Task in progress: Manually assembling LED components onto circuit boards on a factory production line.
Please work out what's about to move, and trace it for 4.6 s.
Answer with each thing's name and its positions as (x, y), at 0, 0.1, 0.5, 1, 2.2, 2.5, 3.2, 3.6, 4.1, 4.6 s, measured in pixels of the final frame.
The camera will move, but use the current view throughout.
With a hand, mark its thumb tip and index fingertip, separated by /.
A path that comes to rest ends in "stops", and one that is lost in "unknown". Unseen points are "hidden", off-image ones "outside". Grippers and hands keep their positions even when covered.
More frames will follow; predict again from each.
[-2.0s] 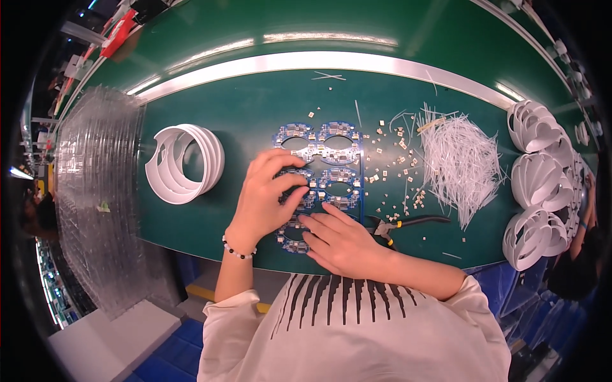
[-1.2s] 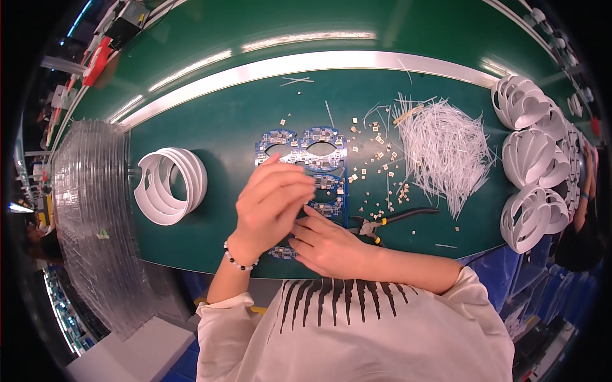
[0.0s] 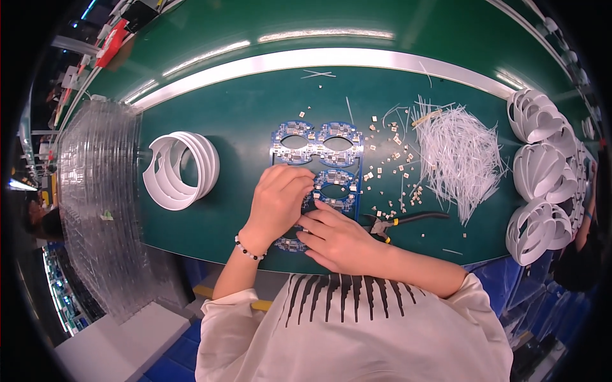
left hand: (307, 187)/(307, 183) (302, 182)/(302, 179) (312, 194)/(312, 186) (320, 190)/(322, 184) (289, 130)/(289, 125) (277, 135)/(275, 133) (271, 141)/(272, 133) (273, 145)/(274, 144) (287, 139)/(279, 145) (277, 141)/(267, 149)
right hand: (310, 254)/(301, 236) (309, 253)/(300, 235) (309, 255)/(298, 237) (313, 250)/(301, 233) (312, 249)/(303, 232) (311, 253)/(302, 238) (314, 255)/(305, 239) (317, 252)/(305, 238) (325, 247)/(316, 233) (315, 249)/(308, 234)

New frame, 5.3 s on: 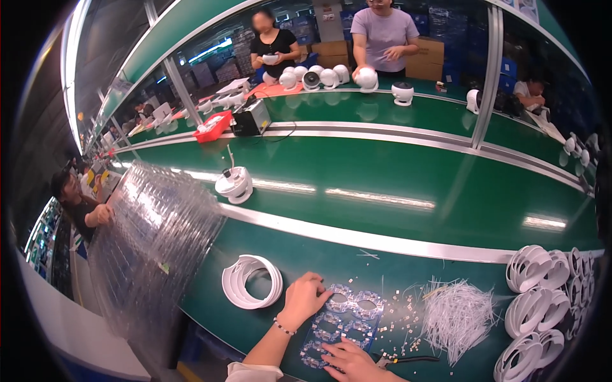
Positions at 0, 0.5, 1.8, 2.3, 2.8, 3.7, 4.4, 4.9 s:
left hand: (329, 293)/(321, 292) (333, 293)/(329, 293) (343, 298)/(357, 291) (345, 303)/(355, 296) (350, 303)/(357, 298) (348, 304)/(356, 300) (339, 336)/(346, 329) (346, 335)/(348, 330)
right hand: (328, 367)/(326, 358) (332, 371)/(329, 360) (325, 370)/(320, 358) (379, 336)/(378, 330) (373, 338)/(374, 333) (364, 332)/(363, 326) (386, 337)/(383, 330) (374, 340)/(374, 335)

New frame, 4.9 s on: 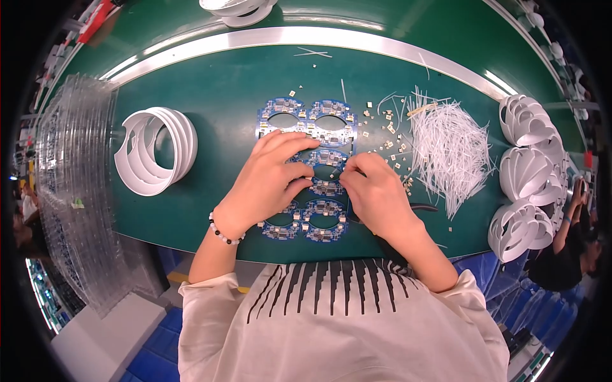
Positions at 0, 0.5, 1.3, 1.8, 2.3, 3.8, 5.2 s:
black and yellow cutting pliers: (377, 225) (377, 225) (377, 225) (377, 225) (377, 225) (402, 213) outside
left hand: (306, 183)/(307, 175) (307, 179)/(307, 173) (307, 180)/(308, 176) (305, 155)/(305, 154) (306, 153)/(306, 153) (297, 153)/(303, 125) (291, 141)/(293, 120)
right hand: (346, 184)/(346, 178) (362, 178)/(359, 169) (327, 192)/(322, 181) (326, 188)/(317, 183) (326, 189)/(324, 181) (430, 219)/(432, 192) unknown

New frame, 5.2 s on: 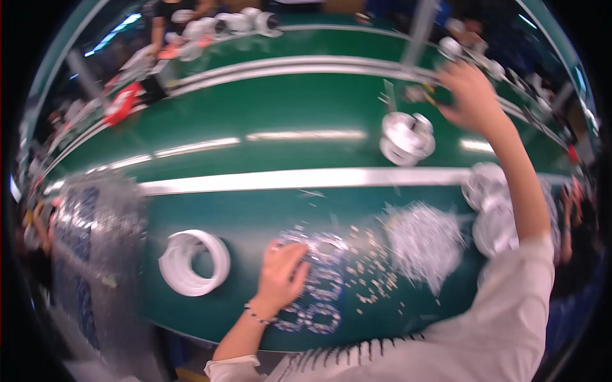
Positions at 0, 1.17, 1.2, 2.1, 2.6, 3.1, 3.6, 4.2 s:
black and yellow cutting pliers: (424, 94) (380, 290) stops
left hand: (305, 264)/(305, 249) (281, 280)/(281, 275) (281, 282)/(281, 278) (289, 292)/(291, 285) (290, 285)/(288, 283) (313, 279)/(319, 269) (301, 286)/(301, 281) (300, 283)/(300, 281)
right hand: (444, 104)/(441, 82) (378, 296)/(381, 281) (376, 293)/(375, 282) (334, 301)/(331, 286) (334, 300)/(332, 283) (333, 301)/(332, 283) (333, 301)/(332, 284) (332, 301)/(339, 260)

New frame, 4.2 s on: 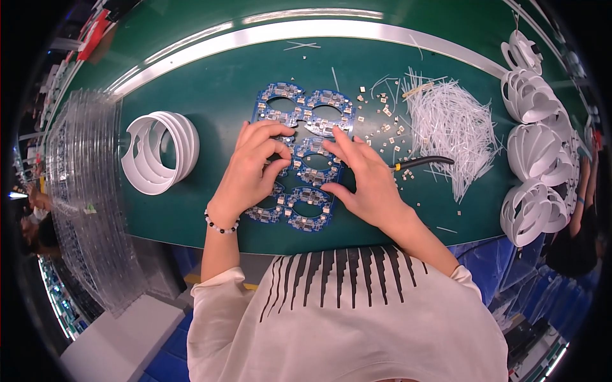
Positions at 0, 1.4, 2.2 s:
left hand: (284, 161)/(282, 158) (307, 206)/(307, 200) (307, 201)/(309, 196)
right hand: (326, 186)/(334, 127) (328, 217)/(324, 205) (313, 213)/(308, 207)

